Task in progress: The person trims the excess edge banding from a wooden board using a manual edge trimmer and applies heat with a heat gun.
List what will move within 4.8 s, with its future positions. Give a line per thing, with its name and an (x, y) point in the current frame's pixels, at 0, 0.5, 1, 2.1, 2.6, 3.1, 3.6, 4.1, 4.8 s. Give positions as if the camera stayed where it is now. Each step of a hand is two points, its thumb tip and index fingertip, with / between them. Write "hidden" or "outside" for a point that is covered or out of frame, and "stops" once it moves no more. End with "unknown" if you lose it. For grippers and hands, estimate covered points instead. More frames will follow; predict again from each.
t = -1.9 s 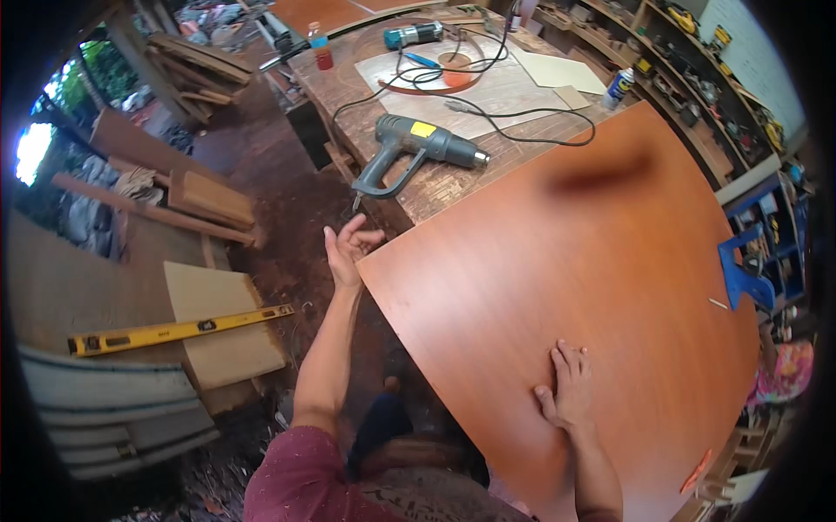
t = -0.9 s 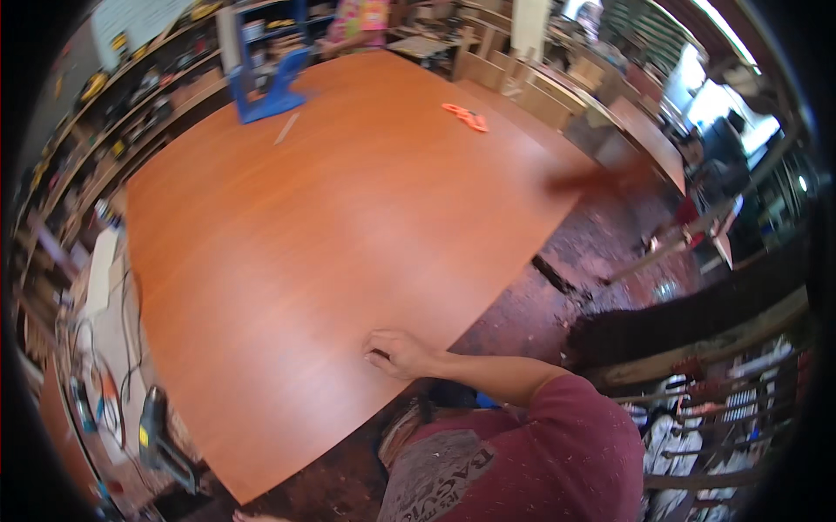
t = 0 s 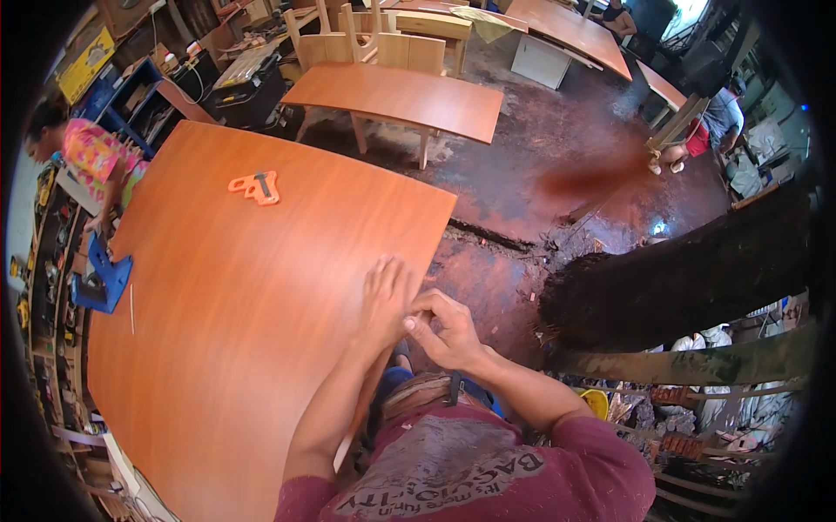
orange edge banding trimmer: (257, 187) (257, 187) (261, 205) (404, 120) (489, 199) (475, 213) stops
left hand: (416, 300)/(406, 265) (470, 218)/(465, 205) (467, 214)/(460, 212) (466, 223)/(447, 211) (463, 231)/(445, 217) stops
right hand: (407, 318)/(413, 309) (280, 217)/(294, 204) (274, 201)/(280, 195) (417, 136)/(401, 124) (516, 216)/(496, 201) (503, 222)/(486, 214) (501, 223)/(484, 215) (494, 217)/(482, 209) (494, 225)/(484, 217)

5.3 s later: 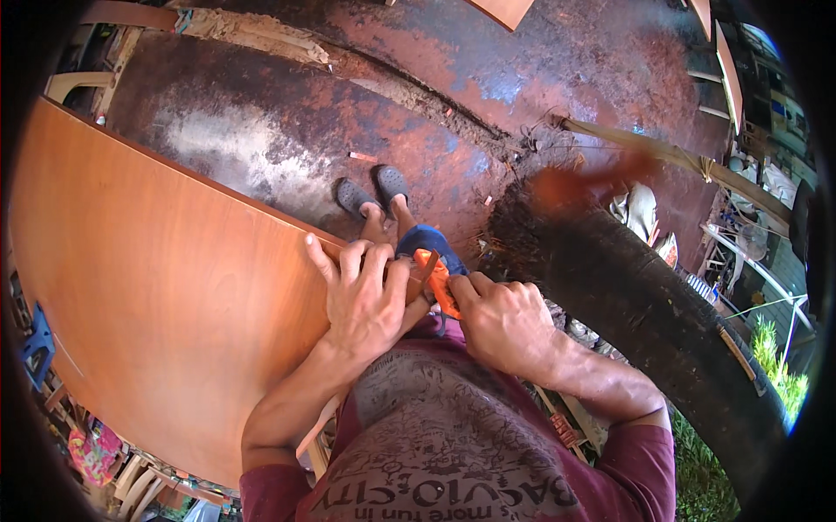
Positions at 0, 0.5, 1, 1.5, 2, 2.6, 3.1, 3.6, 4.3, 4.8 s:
orange edge banding trimmer: (438, 282) (435, 282) (452, 236) (472, 247) (469, 275) (515, 248) (501, 203) (506, 208) (453, 268) (447, 287)
left hand: (425, 294)/(400, 265) (415, 293)/(402, 264) (415, 289)/(402, 270) (413, 280)/(408, 272) (409, 296)/(397, 265) (463, 277)/(447, 247) (442, 242)/(434, 240) (445, 266)/(423, 241) (409, 292)/(386, 242) (423, 300)/(398, 266)
right hand: (470, 310)/(465, 289) (467, 310)/(467, 294) (474, 255)/(475, 243) (487, 263)/(484, 243) (489, 298)/(488, 275) (518, 256)/(504, 239) (509, 216)/(495, 190) (534, 208)/(494, 188) (484, 291)/(474, 256) (475, 315)/(458, 276)

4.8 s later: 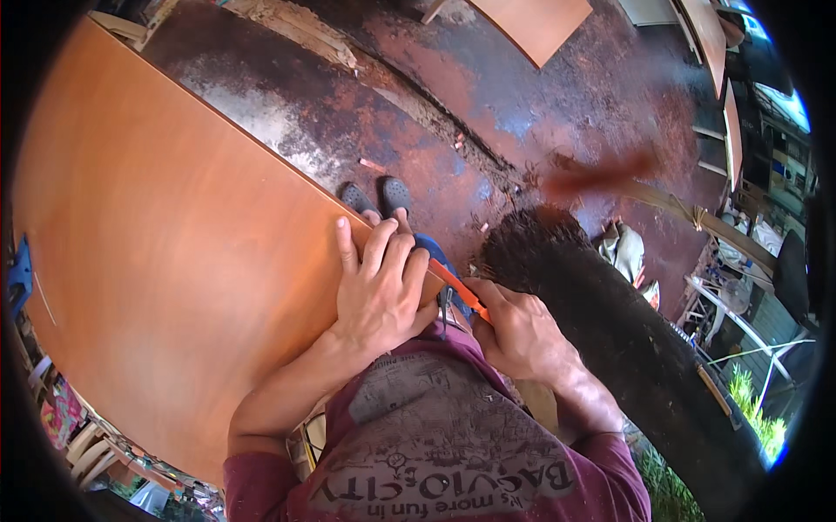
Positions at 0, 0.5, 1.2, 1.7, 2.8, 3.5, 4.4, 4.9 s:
orange edge banding trimmer: (460, 288) (459, 291) (448, 284) (442, 252) (454, 291) stops
right hand: (483, 318)/(472, 279) (481, 326)/(472, 286) (475, 317)/(471, 292) (465, 281)/(462, 260) (477, 325)/(470, 287) (476, 323)/(472, 291) (476, 323)/(471, 293) (476, 322)/(471, 299)

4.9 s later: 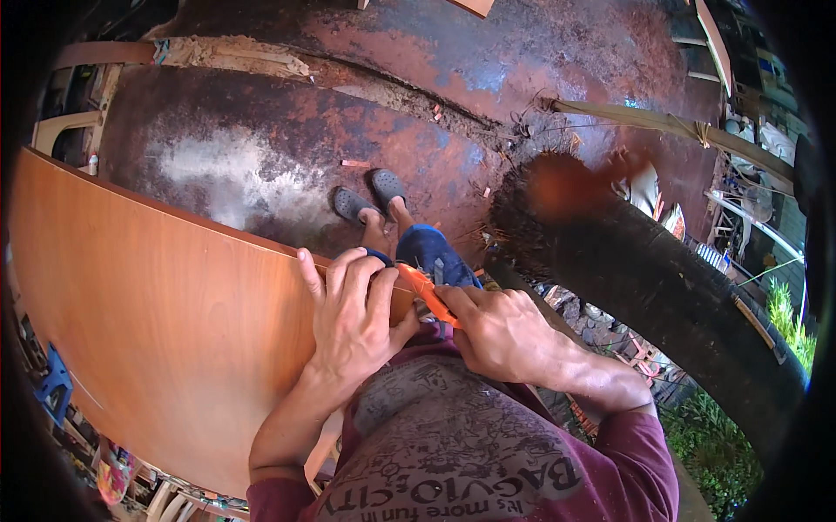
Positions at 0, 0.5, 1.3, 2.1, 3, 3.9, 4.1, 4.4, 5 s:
orange edge banding trimmer: (428, 294) (434, 296) (420, 287) (416, 285) (485, 218) (297, 485) (293, 506) (272, 504) (297, 518)
left hand: (410, 304)/(392, 270) (412, 306)/(396, 270) (407, 301)/(391, 273) (406, 300)/(389, 273) (402, 292)/(399, 274) (352, 493)/(350, 492) (343, 495)/(335, 505) (304, 495)/(296, 504) (298, 499)/(292, 497)
right hand: (464, 320)/(454, 298) (465, 323)/(451, 291) (454, 316)/(439, 284) (450, 314)/(437, 283) (495, 237)/(495, 214) (314, 496)/(284, 479) (299, 514)/(283, 503) (273, 511)/(264, 500) outside/(289, 514)

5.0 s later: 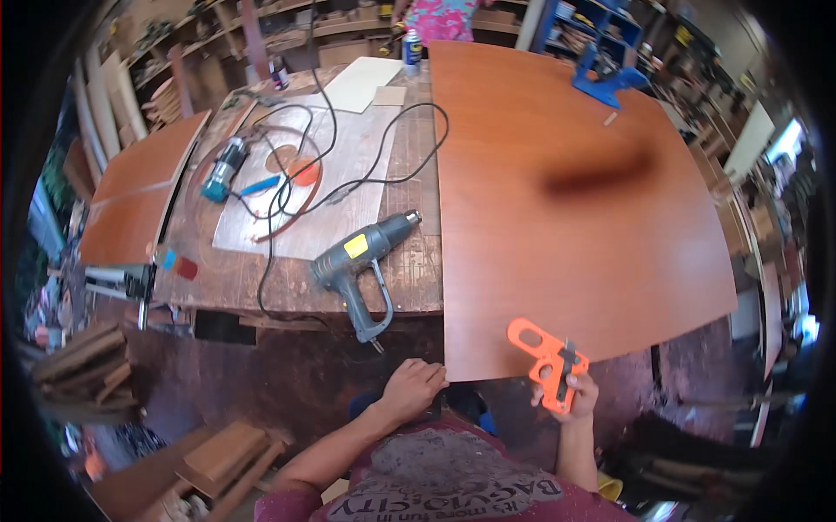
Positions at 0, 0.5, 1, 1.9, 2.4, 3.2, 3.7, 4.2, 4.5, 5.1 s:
orange edge banding trimmer: (550, 364) (453, 434) (449, 397) (442, 431) (441, 400) (452, 396) (450, 399) stops
left hand: (446, 383)/(443, 370) (480, 371)/(508, 322) unknown
right hand: (568, 376)/(548, 346) (459, 446)/(464, 435) (446, 409)/(453, 405) (438, 448)/(447, 441) (437, 417)/(447, 412) (448, 408)/(457, 407) stops

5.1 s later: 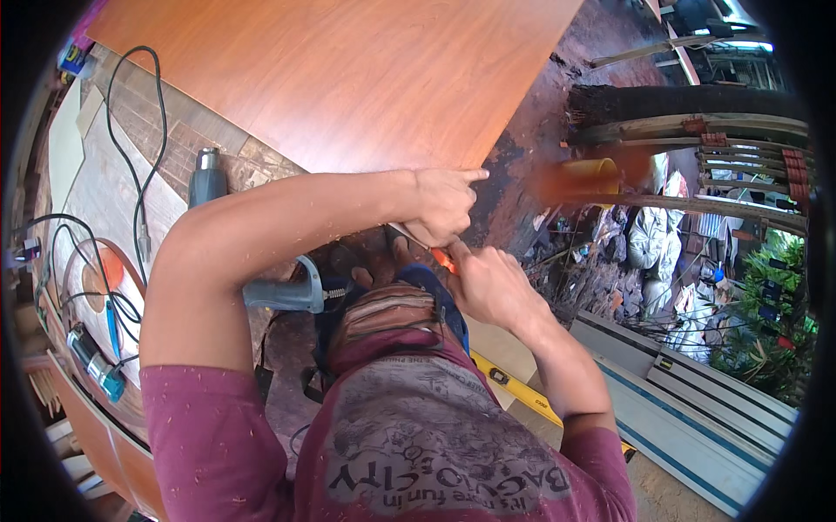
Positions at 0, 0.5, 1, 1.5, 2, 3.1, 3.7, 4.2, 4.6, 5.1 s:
orange edge banding trimmer: (444, 260) (445, 261) (446, 261) (445, 261) (444, 261) (458, 282) (552, 217) (432, 74) (426, 84) (426, 84)
left hand: (440, 231)/(429, 220) (442, 238)/(433, 228) (445, 238)/(438, 229) (445, 238)/(436, 228) (445, 239)/(436, 228) (449, 245)/(441, 232) (431, 238)/(385, 195) (419, 242)/(351, 210) (399, 213)/(397, 210) (407, 209)/(404, 212)
right hand: (457, 273)/(459, 254) (456, 275)/(463, 256) (464, 271)/(461, 251) (464, 272)/(461, 248) (460, 271)/(459, 251) (472, 293)/(472, 281) (542, 231)/(554, 212) (424, 115)/(436, 64) (499, 149)/(501, 139) (470, 178)/(443, 152)

